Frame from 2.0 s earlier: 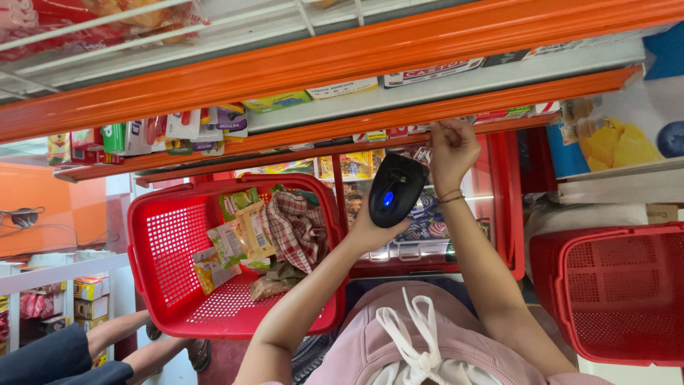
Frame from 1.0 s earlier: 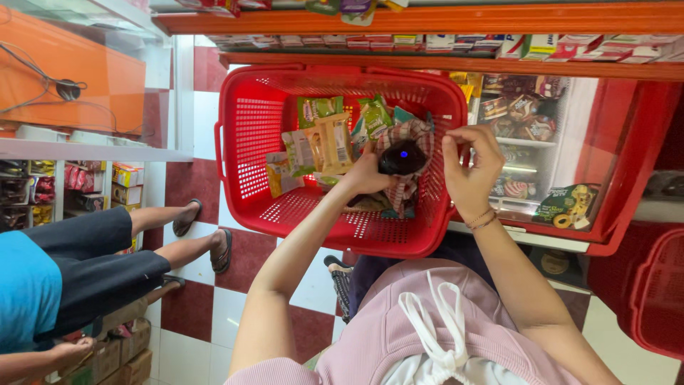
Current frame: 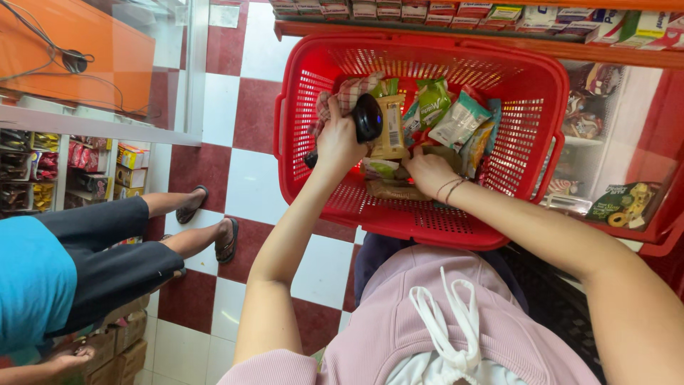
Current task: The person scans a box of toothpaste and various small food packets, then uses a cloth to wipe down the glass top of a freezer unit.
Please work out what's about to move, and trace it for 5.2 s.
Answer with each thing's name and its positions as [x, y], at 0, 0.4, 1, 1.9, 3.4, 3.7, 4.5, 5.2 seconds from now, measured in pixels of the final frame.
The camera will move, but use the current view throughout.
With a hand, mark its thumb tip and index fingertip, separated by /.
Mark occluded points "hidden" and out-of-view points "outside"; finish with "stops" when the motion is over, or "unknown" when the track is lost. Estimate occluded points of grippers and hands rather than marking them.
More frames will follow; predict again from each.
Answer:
black barcode scanner: [361, 121] [368, 102] [655, 254] stops
red plastic shopping basket: [421, 139] [421, 139] [421, 139] [421, 139] [424, 129] [412, 126] [472, 171] [607, 221]
olive green cloth: [440, 160] [450, 125] [547, 108] [551, 107] [379, 120] [319, 106] [407, 165] [606, 238]
red and white plaid cloth: [342, 98] [341, 90] [362, 93] stops
lime green snack packet: [432, 103] [432, 103] [432, 103] [480, 166] outside stops
left hand: [363, 148]/[348, 130] [362, 130]/[352, 101] [440, 141]/[435, 95] [448, 186]/[467, 178] [373, 134]/[364, 106] [318, 120]/[297, 104] [393, 182]/[375, 166] [560, 241]/[545, 219]
right hand: [414, 173]/[410, 164] [483, 141]/[466, 105] [574, 120]/[589, 97] [574, 117]/[596, 91] [542, 145]/[558, 119] [536, 143]/[553, 115] [635, 197]/[652, 172] outside

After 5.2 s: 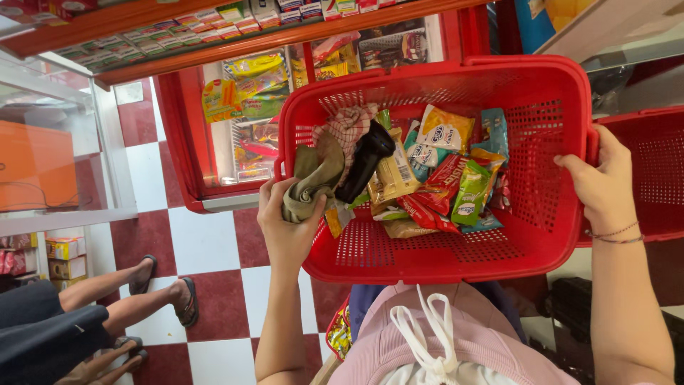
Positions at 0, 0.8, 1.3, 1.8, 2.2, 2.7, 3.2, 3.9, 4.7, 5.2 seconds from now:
red plastic shopping basket: [434, 171] [625, 196] [670, 199] [642, 195] [634, 200] [615, 212] stops
olive green cloth: [312, 180] [553, 218] [598, 219] [582, 217] [574, 220] [565, 219] [454, 209] [399, 140] [399, 118] [383, 143]
left hand: [323, 196]/[300, 182] [551, 245]/[544, 207] [605, 237]/[592, 206] [584, 234]/[569, 210] [579, 230]/[557, 214] [564, 230]/[544, 212] [440, 212]/[450, 186] [376, 146]/[375, 131] [391, 120]/[385, 107] [378, 123]/[386, 122]
right hand: [559, 157]/[568, 129] outside outside outside outside outside [461, 197]/[452, 181] [409, 133]/[419, 121] [400, 121]/[400, 113] [420, 95]/[420, 102]

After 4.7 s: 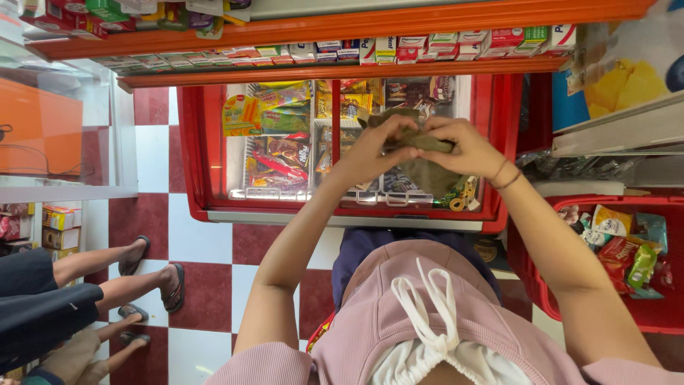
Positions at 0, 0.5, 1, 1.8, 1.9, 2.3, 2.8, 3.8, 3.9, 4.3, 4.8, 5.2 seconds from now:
olive green cloth: [419, 150] [400, 171] [415, 159] [407, 168] [409, 164] [415, 132] [433, 172] [447, 181] [448, 171] [452, 127] [448, 161] [458, 117]
left hand: [411, 151]/[407, 137] [398, 152]/[406, 150] [391, 180]/[393, 167] [410, 175]/[406, 148] [410, 167]/[408, 139] [417, 132]/[415, 102] [436, 184]/[437, 156] [447, 201]/[454, 173] [447, 182]/[455, 153] [452, 142]/[461, 112] [448, 181]/[460, 154] [457, 131]/[470, 109]
right hand: [420, 153]/[420, 145] [442, 126]/[440, 130] [442, 179]/[436, 157] [415, 175]/[419, 148] [416, 168]/[420, 141] [423, 132]/[429, 103] [440, 187]/[449, 160] [449, 205]/[462, 177] [450, 186]/[464, 158] [454, 147]/[470, 119] [447, 186]/[463, 160] [458, 142]/[475, 116]

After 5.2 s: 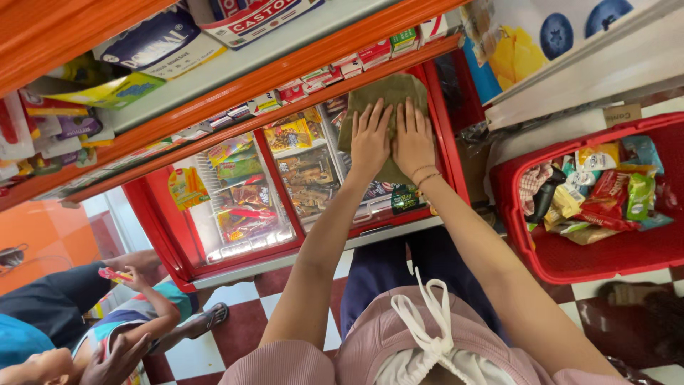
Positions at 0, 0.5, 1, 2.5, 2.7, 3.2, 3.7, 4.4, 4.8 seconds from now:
olive green cloth: [385, 118] [428, 175] [423, 168] [410, 198] [368, 203] [345, 126] [356, 191] [349, 223] [314, 146]
left hand: [387, 134]/[391, 109] [429, 192]/[446, 177] [428, 157]/[452, 154] [406, 216]/[422, 202] [368, 213]/[379, 196] [353, 136]/[353, 107] [362, 205]/[358, 178] [338, 237]/[331, 214] [301, 154]/[294, 125]
right hand: [396, 140]/[403, 110] [441, 207]/[453, 181] [435, 181]/[457, 159] [417, 228]/[427, 204] [387, 221]/[386, 196] [368, 130]/[368, 104] [367, 213]/[370, 182] [358, 242]/[345, 211] [314, 169]/[308, 129]

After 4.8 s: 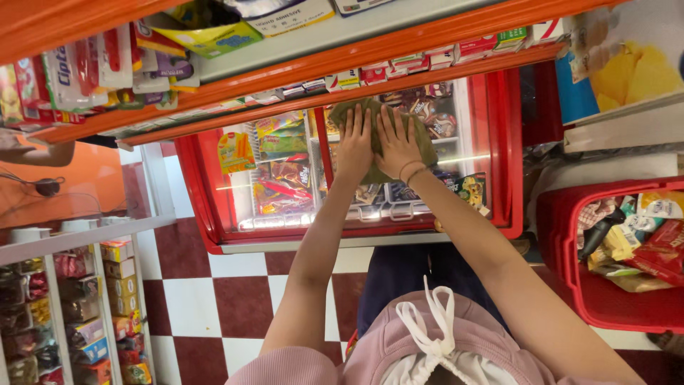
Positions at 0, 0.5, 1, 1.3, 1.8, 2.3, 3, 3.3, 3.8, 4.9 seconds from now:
olive green cloth: [381, 135] [369, 160] [382, 220] [419, 217] [448, 217] [382, 229] [342, 173] [341, 173] [377, 178] [458, 182]
left hand: [365, 140]/[366, 110] [360, 171]/[355, 145] [378, 242]/[382, 220] [411, 239]/[419, 219] [439, 241]/[453, 223] [363, 239]/[377, 223] [309, 198]/[313, 173] [310, 197]/[312, 173] [378, 212]/[374, 179] [457, 212]/[456, 192]
right hand: [375, 157]/[378, 116] [366, 183]/[364, 148] [401, 243]/[391, 222] [440, 243]/[428, 223] [468, 250]/[462, 229] [426, 238]/[421, 214] [494, 234]/[484, 217] [487, 231]/[485, 226] [526, 217]/[524, 209] [527, 178]/[522, 167]

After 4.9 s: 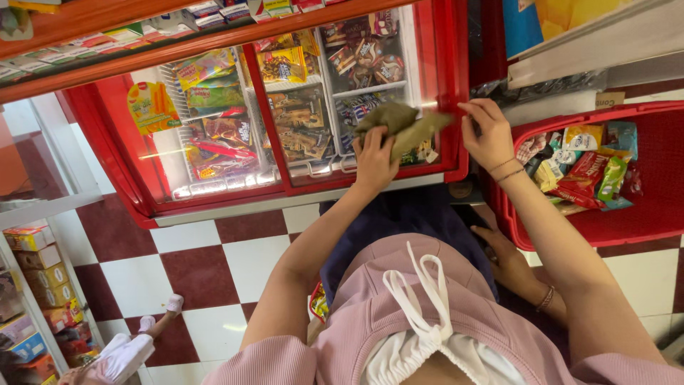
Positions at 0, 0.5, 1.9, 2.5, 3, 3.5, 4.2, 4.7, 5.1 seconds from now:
olive green cloth: [401, 126] [411, 129] [440, 88] [438, 83] [381, 166] [352, 170] [280, 119] [268, 136] [249, 44]
left hand: [401, 157]/[399, 136] [406, 170]/[417, 139] [435, 126]/[463, 106] [433, 124]/[460, 101] [376, 186]/[397, 175] [364, 190]/[370, 169] [299, 137]/[300, 119] [284, 148]/[265, 118] [245, 43]/[224, 19]
right hand: [466, 117]/[462, 104] [427, 155]/[418, 138] [452, 150]/[451, 115] [458, 144]/[455, 108] [410, 204]/[398, 182] [419, 147]/[415, 130] [364, 139]/[356, 126] [344, 138]/[337, 126] [333, 141]/[325, 129]

